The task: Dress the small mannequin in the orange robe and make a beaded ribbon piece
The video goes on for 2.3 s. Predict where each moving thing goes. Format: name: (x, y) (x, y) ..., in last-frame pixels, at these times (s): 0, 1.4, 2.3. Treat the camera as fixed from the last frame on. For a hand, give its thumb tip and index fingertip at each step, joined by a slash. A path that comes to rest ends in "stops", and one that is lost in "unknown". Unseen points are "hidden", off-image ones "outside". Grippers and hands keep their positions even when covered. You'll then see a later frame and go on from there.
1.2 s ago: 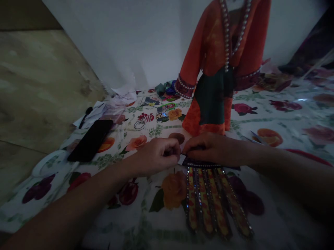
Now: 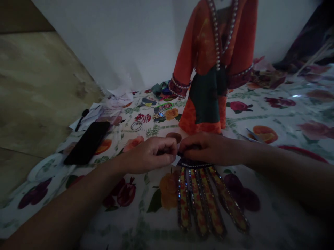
left hand: (175, 159)/(171, 161) (175, 157)/(173, 159) (183, 158)/(176, 161)

